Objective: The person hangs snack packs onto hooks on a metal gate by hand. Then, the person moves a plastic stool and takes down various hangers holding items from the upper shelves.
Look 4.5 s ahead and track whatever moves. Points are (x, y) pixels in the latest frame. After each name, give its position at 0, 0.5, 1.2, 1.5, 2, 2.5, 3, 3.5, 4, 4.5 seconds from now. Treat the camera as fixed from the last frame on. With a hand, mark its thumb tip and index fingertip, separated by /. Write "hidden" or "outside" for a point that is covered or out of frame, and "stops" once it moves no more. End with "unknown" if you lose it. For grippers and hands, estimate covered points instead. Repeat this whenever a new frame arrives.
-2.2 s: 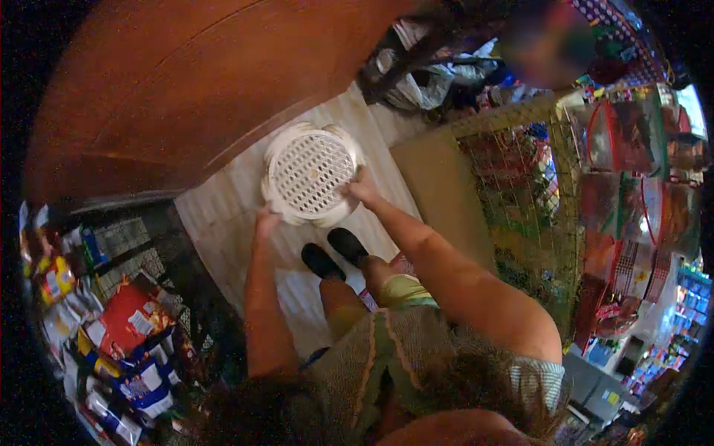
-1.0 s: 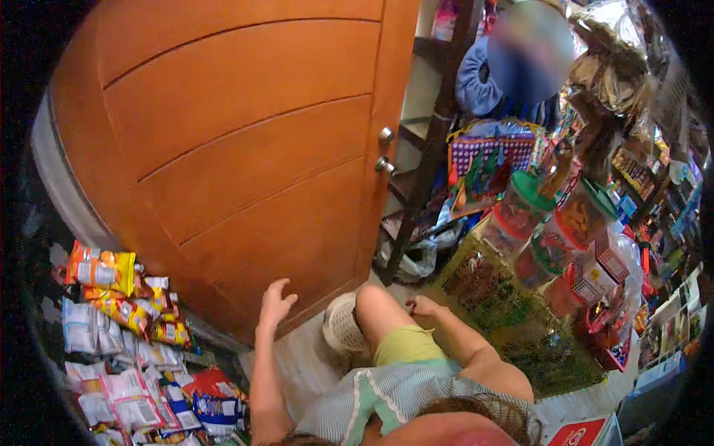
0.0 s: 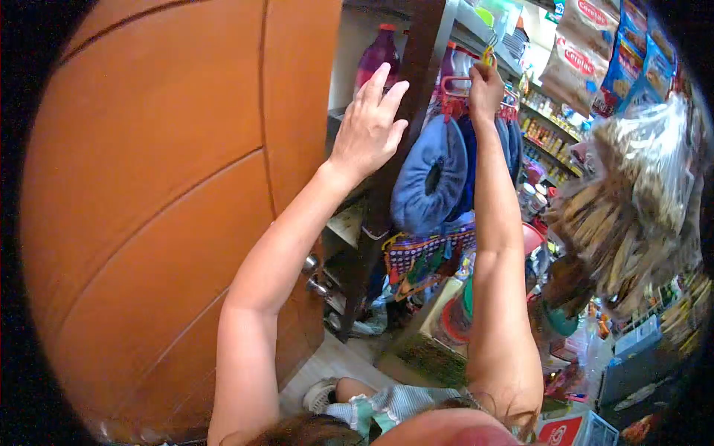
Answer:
red clip hanger with blue fabric covers: (452, 162) (468, 113) (471, 73) (468, 61) (477, 77) (479, 61) (496, 112) (474, 199) (453, 191) (448, 200)
yellow plastic chain: (486, 58) (486, 78) (483, 90) (483, 78) (501, 85) (479, 116) (492, 121) (489, 134) (471, 143) (467, 151)
left hand: (407, 127)/(409, 86) (441, 74)/(439, 35) (438, 83)/(439, 40) (438, 83)/(438, 39) (438, 81)/(439, 40) (456, 88)/(444, 68) (472, 165)/(468, 161) (454, 175)/(449, 179) (431, 205)/(428, 204) (439, 221)/(434, 221)
right hand: (477, 70)/(480, 67) (488, 46)/(498, 46) (493, 43)/(494, 47) (494, 32)/(495, 35) (517, 41)/(516, 44) (506, 60)/(507, 61) (523, 69)/(526, 72) (532, 80)/(533, 81) (514, 83)/(519, 83) (508, 80)/(512, 82)

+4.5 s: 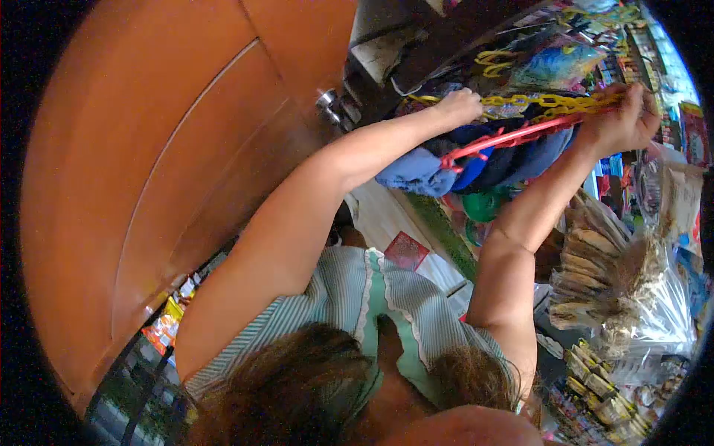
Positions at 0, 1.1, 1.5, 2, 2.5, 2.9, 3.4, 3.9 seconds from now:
red clip hanger with blue fabric covers: (480, 154) (496, 143) (486, 150) (466, 163) (501, 209) (458, 188) (416, 230) (375, 376)
balloon display card on yellow hanger: hidden (423, 117) (419, 136) hidden hidden hidden (347, 169) hidden
white and pink garment pack in plastic: hidden hidden hidden (423, 130) (460, 187) (360, 158) (331, 210) hidden
yellow plastic chain: (535, 103) (534, 98) (529, 103) (500, 118) (526, 159) (477, 153) (438, 189) (428, 349)
left hand: (475, 113)/(470, 108) (427, 91)/(428, 96) (409, 123)/(413, 128) (407, 142)/(421, 154) (406, 165)/(421, 181) (384, 189)/(379, 184) (316, 218)/(319, 210) (383, 352)/(381, 277)
right hand: (636, 87)/(638, 93) (639, 89)/(637, 95) (630, 86)/(627, 94) (603, 93)/(606, 94) (644, 119)/(647, 119) (620, 199)/(626, 196) (611, 220)/(628, 185) unknown

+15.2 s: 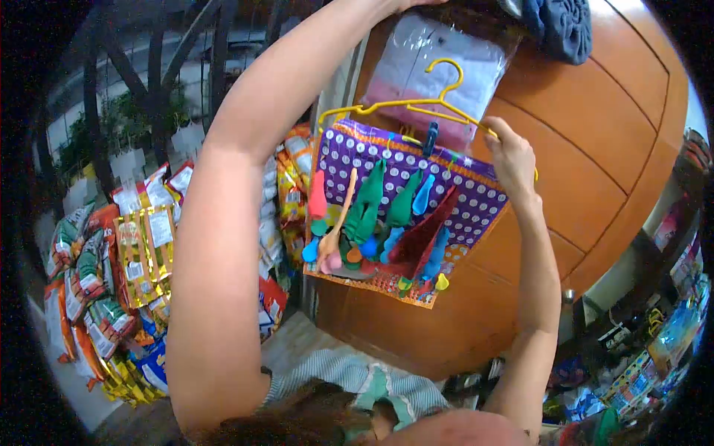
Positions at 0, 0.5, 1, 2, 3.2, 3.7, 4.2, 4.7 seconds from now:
balloon display card on yellow hanger: (396, 212) (396, 273) (411, 229) (388, 138) (400, 129) (387, 118) (398, 128) (384, 129)
white and pink garment pack in plastic: (437, 76) (436, 87) (432, 27) outside outside outside outside outside
left hand: outside (407, 106)/(401, 112) (372, 2)/(377, 6) outside outside outside outside outside
right hand: (489, 133)/(488, 127) (480, 217)/(479, 205) (498, 157)/(493, 146) (488, 69)/(488, 54) (506, 58)/(505, 55) (489, 51)/(492, 49) (509, 58)/(504, 50) (490, 52)/(486, 49)

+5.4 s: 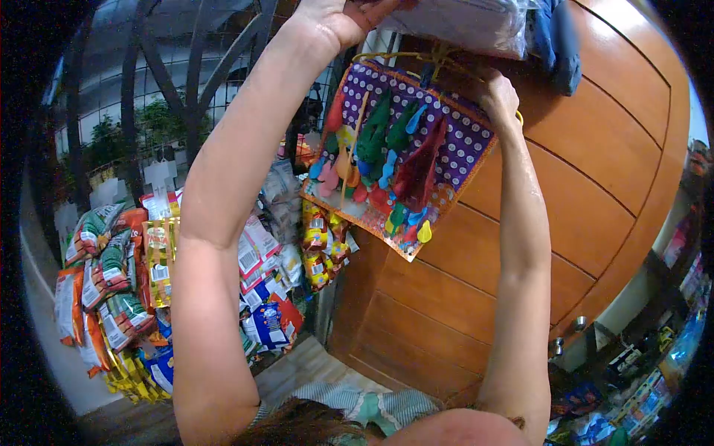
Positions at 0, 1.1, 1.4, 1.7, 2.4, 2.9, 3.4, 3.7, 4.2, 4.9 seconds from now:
balloon display card on yellow hanger: (396, 154) (392, 174) (415, 211) (427, 209) (433, 194) (423, 176) (438, 164) (431, 152) (419, 168) (416, 175)
white and pink garment pack in plastic: (457, 25) (475, 47) (436, 121) (448, 134) (442, 93) (430, 25) (443, 13) (446, 8) (455, 22) (471, 28)
left hand: outside outside (390, 107)/(401, 104) (408, 139)/(419, 142) (410, 88)/(411, 81) outside outside outside outside outside
right hand: (481, 84)/(483, 81) (480, 92)/(482, 89) (492, 118)/(494, 100) (505, 196)/(506, 175) (509, 178)/(511, 162) (493, 96)/(494, 93) (521, 96)/(522, 98) (515, 87)/(516, 89) (503, 124)/(500, 112) (498, 121)/(496, 111)

